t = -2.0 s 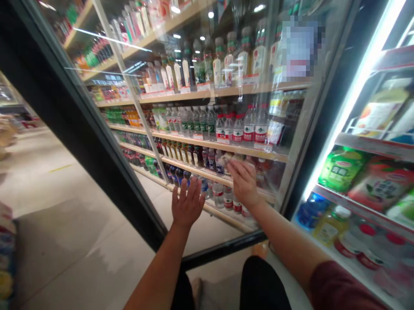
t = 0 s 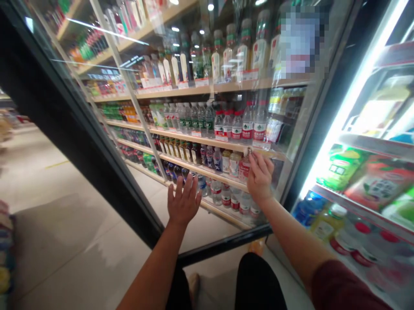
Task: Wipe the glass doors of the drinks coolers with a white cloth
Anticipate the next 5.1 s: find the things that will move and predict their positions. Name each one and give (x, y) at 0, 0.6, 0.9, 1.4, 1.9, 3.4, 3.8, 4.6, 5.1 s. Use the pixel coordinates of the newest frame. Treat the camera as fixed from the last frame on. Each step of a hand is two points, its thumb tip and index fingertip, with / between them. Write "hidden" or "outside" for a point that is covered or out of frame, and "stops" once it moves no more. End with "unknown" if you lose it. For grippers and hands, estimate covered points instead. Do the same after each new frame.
white cloth: (250, 156) (241, 176) (258, 156) (283, 154) (266, 135) (236, 129) (249, 128) (271, 158) (240, 158)
left hand: (200, 191)/(197, 179) (200, 191)/(198, 179) (201, 191)/(198, 180) (204, 173)/(201, 157) stops
right hand: (252, 171)/(246, 158) (245, 187)/(240, 174) (257, 171)/(253, 158) (273, 170)/(275, 157) (254, 156)/(262, 139) (240, 150)/(233, 134) (253, 149)/(246, 134) (269, 168)/(271, 154) (242, 167)/(239, 153)

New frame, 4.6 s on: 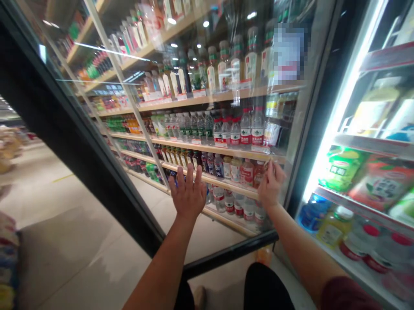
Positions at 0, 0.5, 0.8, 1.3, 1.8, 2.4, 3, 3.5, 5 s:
white cloth: (270, 163) (238, 165) (218, 159) (205, 170) (227, 172) (249, 175) (284, 160) (239, 160) (233, 141)
right hand: (268, 173)/(269, 159) (242, 173)/(237, 160) (225, 169)/(217, 157) (215, 175)/(206, 165) (235, 177)/(227, 167) (255, 181)/(247, 171) (278, 168)/(281, 156) (244, 170)/(237, 158) (238, 156)/(229, 143)

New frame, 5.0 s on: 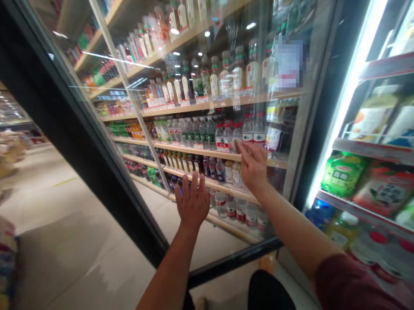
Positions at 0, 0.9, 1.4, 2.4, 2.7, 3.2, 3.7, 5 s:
white cloth: (237, 146) (266, 160) (283, 157) (198, 175) (193, 197) (217, 191) (218, 185) (191, 210)
left hand: (207, 189)/(203, 176) (207, 190)/(203, 176) (207, 190)/(203, 176) (205, 199)/(207, 187) (200, 209)/(198, 194) (213, 204)/(219, 191) (215, 202)/(224, 189) (189, 226)/(195, 211)
right hand: (242, 161)/(234, 149) (267, 171)/(265, 159) (274, 172)/(284, 158) (210, 199)/(210, 174) (227, 198)/(222, 188) stops

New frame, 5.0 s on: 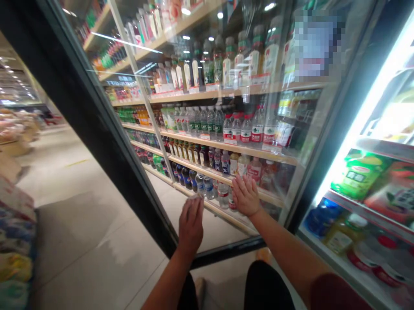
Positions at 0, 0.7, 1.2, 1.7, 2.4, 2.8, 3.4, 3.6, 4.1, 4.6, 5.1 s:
white cloth: (197, 198) (206, 173) (208, 153) (199, 164) (187, 179) (179, 174) (192, 174) (217, 193) (221, 193) (214, 192) (215, 192)
left hand: (194, 213)/(201, 199) (207, 194)/(213, 178) (210, 177)/(217, 161) (202, 185)/(208, 171) (193, 199)/(197, 186) (186, 197)/(190, 184) (199, 193)/(202, 180) (216, 206)/(222, 194) (217, 213)/(222, 199) (205, 187)/(199, 173) (205, 187)/(199, 173)
right hand: (234, 192)/(230, 181) (234, 193)/(230, 181) (235, 192)/(230, 181) (234, 192)/(231, 180) (235, 193)/(231, 181) (234, 193)/(232, 181) (234, 194)/(232, 181) (232, 197)/(233, 182) (227, 204)/(223, 192) (218, 203)/(215, 189) (222, 196)/(216, 185)

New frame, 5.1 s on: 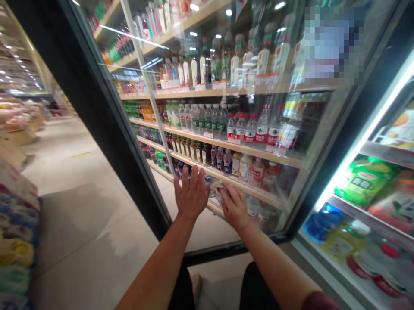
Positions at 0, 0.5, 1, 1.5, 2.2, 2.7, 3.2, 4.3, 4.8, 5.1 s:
white cloth: (218, 189) (210, 175) (211, 173) (228, 171) (256, 157) (261, 157) (253, 160) (232, 176) (254, 172) (278, 169)
right hand: (224, 194)/(219, 182) (215, 181)/(210, 166) (221, 180)/(215, 165) (236, 179)/(232, 163) (257, 170)/(258, 153) (261, 170)/(263, 154) (255, 171)/(256, 154) (240, 181)/(236, 166) (260, 180)/(257, 165) (278, 176)/(282, 162)

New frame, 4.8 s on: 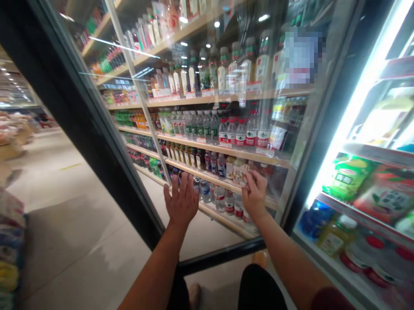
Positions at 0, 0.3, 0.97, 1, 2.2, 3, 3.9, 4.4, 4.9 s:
white cloth: (243, 175) (266, 171) (286, 176) (288, 172) (187, 162) (238, 150) (285, 154) (256, 168) (192, 186)
black-framed glass cooler door: (205, 130) (205, 129) (207, 129) (207, 129) (204, 126) (201, 123) (201, 122) (203, 126) (203, 127)
left hand: (197, 190)/(191, 176) (197, 189)/(192, 175) (197, 189)/(191, 177) (197, 189)/(191, 177) (196, 190)/(192, 178) (196, 188)/(191, 177) (195, 189)/(190, 177) (196, 189)/(191, 177) (202, 209)/(202, 192)
right hand: (249, 182)/(245, 168) (266, 177)/(269, 164) (280, 178)/(292, 169) (280, 174)/(292, 164) (197, 174)/(188, 160) (245, 168)/(239, 151) (280, 166)/(285, 152) (257, 178)/(260, 163) (202, 197)/(196, 183)

